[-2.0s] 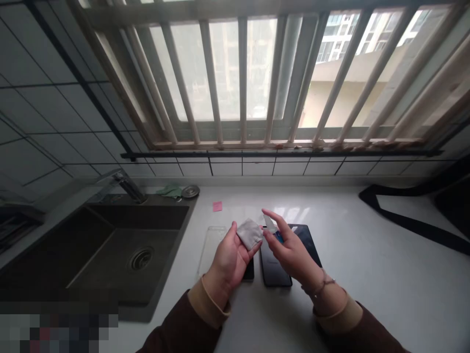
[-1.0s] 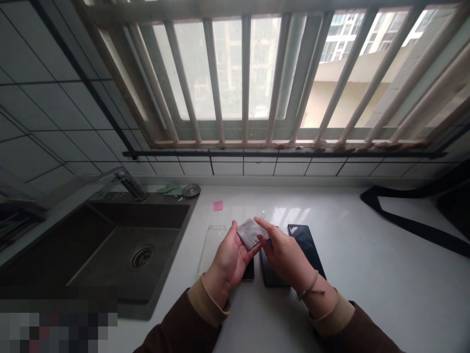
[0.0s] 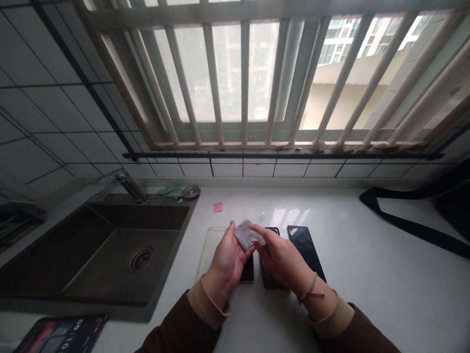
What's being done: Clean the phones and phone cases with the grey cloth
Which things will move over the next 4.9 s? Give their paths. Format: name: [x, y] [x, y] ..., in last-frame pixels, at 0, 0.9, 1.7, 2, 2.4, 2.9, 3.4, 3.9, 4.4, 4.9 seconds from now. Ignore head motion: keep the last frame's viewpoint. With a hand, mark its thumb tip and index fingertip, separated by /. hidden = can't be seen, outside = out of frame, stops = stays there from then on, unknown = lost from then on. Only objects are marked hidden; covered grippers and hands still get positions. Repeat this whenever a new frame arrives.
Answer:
grey cloth: [245, 235] [250, 236] [254, 241] [254, 243] [255, 244] [254, 243] [259, 247] [265, 237] [271, 233] [268, 239]
small spray bottle: [263, 240] [266, 236] [265, 200] [249, 205] stops
clear phone case: [211, 250] [211, 250] [211, 250] [211, 250] [211, 250] [211, 250] [211, 250] [211, 250] [214, 255] [226, 231]
left hand: [235, 222]/[248, 221] [245, 226]/[250, 225] [255, 237]/[254, 232] [255, 238]/[253, 234] [255, 238]/[255, 235] [248, 228]/[257, 229] [250, 228]/[262, 232] [242, 225]/[245, 229] [206, 240]/[205, 243] [219, 219]/[221, 218]
right hand: [259, 245]/[250, 227] [260, 239]/[256, 223] [259, 203]/[259, 196] [247, 210]/[246, 204] [246, 214]/[247, 200] [267, 205]/[265, 206] [266, 232]/[268, 251] [274, 230]/[263, 234] [279, 223]/[268, 227] [281, 230]/[266, 235]

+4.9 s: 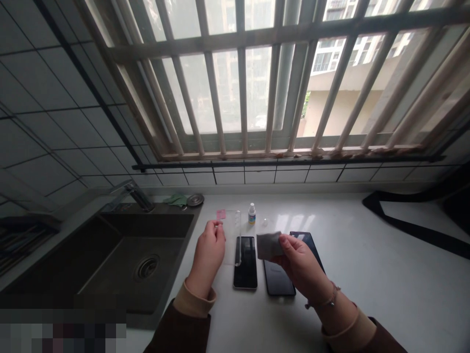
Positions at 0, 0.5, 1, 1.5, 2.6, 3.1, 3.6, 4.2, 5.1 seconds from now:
grey cloth: [269, 245] [268, 247] [274, 231] [289, 226] [263, 248] [251, 258] [245, 274] [283, 226] [248, 271]
clear phone case: [228, 237] [255, 253] [271, 266] [265, 266] [262, 267] [255, 259] [245, 251] [259, 261] [248, 249]
left hand: [222, 226]/[224, 225] [253, 235]/[258, 225] [255, 237]/[274, 237] [254, 239]/[265, 240] [252, 240]/[280, 252] [246, 234]/[257, 229] [232, 230]/[246, 226] [251, 235]/[268, 234] [241, 231]/[250, 228]
right hand: [281, 236]/[267, 241] [278, 232]/[267, 239] [277, 240]/[272, 230] [291, 227]/[286, 227] [268, 249]/[256, 244] [262, 263]/[247, 259] [256, 278]/[243, 278] [287, 235]/[283, 229] [257, 276]/[248, 280]

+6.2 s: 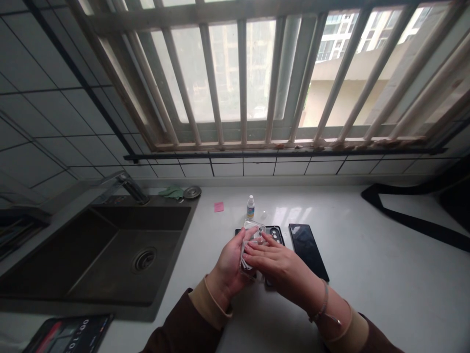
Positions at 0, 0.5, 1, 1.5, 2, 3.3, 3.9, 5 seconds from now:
grey cloth: [247, 259] [253, 266] [289, 221] [259, 236] [249, 262] [272, 222] [249, 253] [265, 236]
clear phone case: [253, 249] [248, 245] [255, 249] [260, 253] [240, 237] [262, 259] [234, 232] [264, 272]
left hand: [247, 228]/[262, 227] [241, 225]/[257, 224] [246, 227]/[259, 225] [251, 230]/[266, 225] [231, 222]/[241, 215] [253, 235]/[268, 243] [224, 221]/[233, 216] [272, 248]/[275, 246]
right hand: [263, 263]/[243, 261] [267, 266]/[254, 276] [297, 223]/[290, 221] [273, 247]/[254, 236] [262, 265]/[249, 266] [281, 237]/[272, 221] [263, 262]/[248, 252] [279, 245]/[267, 234]

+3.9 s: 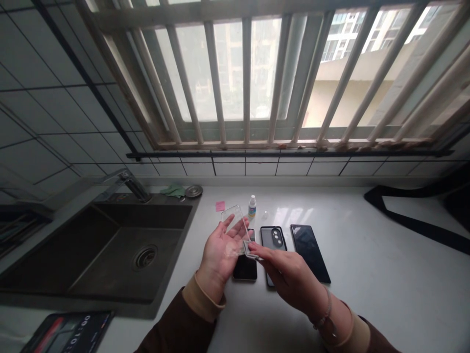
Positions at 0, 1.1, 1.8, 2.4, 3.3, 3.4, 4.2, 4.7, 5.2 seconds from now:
grey cloth: [250, 253] [267, 236] [248, 266] [245, 272] [272, 237] [262, 237] [261, 268] stops
clear phone case: [236, 231] [266, 271] [242, 239] [233, 242] [258, 251] [251, 249] [225, 238] [216, 252] [217, 253]
left hand: [225, 221]/[234, 216] [274, 249]/[277, 247] [236, 222]/[245, 231] [224, 219]/[243, 219] [244, 227]/[260, 231] [240, 225]/[255, 228] [217, 218]/[223, 220] [205, 235]/[206, 234] [205, 236]/[207, 236]
right hand: [265, 263]/[250, 251] [281, 245]/[269, 234] [265, 280]/[247, 274] [259, 279]/[241, 279] [276, 240]/[268, 232] [271, 247]/[262, 237] [269, 263]/[257, 266] stops

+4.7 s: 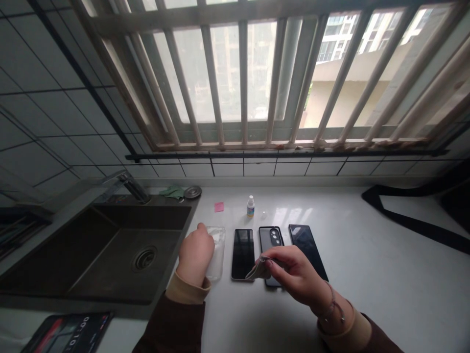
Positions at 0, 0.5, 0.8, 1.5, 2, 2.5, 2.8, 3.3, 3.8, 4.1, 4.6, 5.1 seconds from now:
grey cloth: [258, 269] [256, 269] [258, 268] [266, 269] [276, 242] [292, 223] [266, 229] [238, 271] [294, 222] [263, 230] [251, 264] [284, 220]
lilac smartphone: [243, 253] [243, 253] [243, 253] [246, 247] [249, 251] [261, 259] [262, 262] [250, 245] [255, 248] [259, 252] [242, 235] [261, 250]
left hand: [203, 236]/[205, 235] [203, 237]/[206, 237] [226, 230]/[223, 228] [253, 252]/[240, 233] [260, 249]/[241, 229] [256, 238]/[281, 254] [259, 237]/[279, 251] [243, 227]/[264, 239] [248, 229]/[272, 234] [253, 232]/[272, 232] [236, 223]/[254, 224] [252, 230]/[272, 236]
right hand: [264, 265]/[256, 268] [263, 264]/[255, 268] [266, 264]/[256, 267] [272, 259]/[262, 264] [280, 229]/[274, 233] [299, 222]/[292, 220] [276, 242]/[264, 228] [253, 280]/[235, 275] [300, 219]/[292, 217] [274, 243]/[259, 230] [262, 268]/[248, 261] [289, 226]/[284, 218]

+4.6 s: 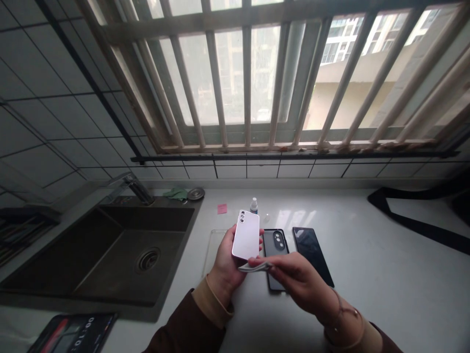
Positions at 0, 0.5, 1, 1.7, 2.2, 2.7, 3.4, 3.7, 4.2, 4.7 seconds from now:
grey cloth: [255, 267] [289, 223] [248, 261] [286, 228] [257, 251] [294, 225] [280, 238] [289, 230] [273, 232] [267, 231]
lilac smartphone: [246, 237] [265, 253] [245, 238] [261, 250] [238, 231] [257, 254] [253, 245] [257, 251] [258, 260] [254, 259]
left hand: [240, 225]/[258, 226] [256, 233]/[276, 239] [238, 226]/[255, 226] [254, 232]/[268, 233] [228, 222]/[240, 218] [247, 228]/[278, 244] [244, 226]/[269, 233] [261, 236]/[271, 238] [275, 261]/[265, 243] [252, 228]/[267, 230]
right hand: [266, 271]/[252, 264] [293, 229]/[288, 221] [263, 268]/[246, 266] [292, 232]/[284, 223] [269, 263]/[255, 253] [302, 220]/[295, 220] [290, 232]/[279, 229] [298, 222]/[290, 222] [281, 241]/[272, 230] [275, 247]/[266, 232]

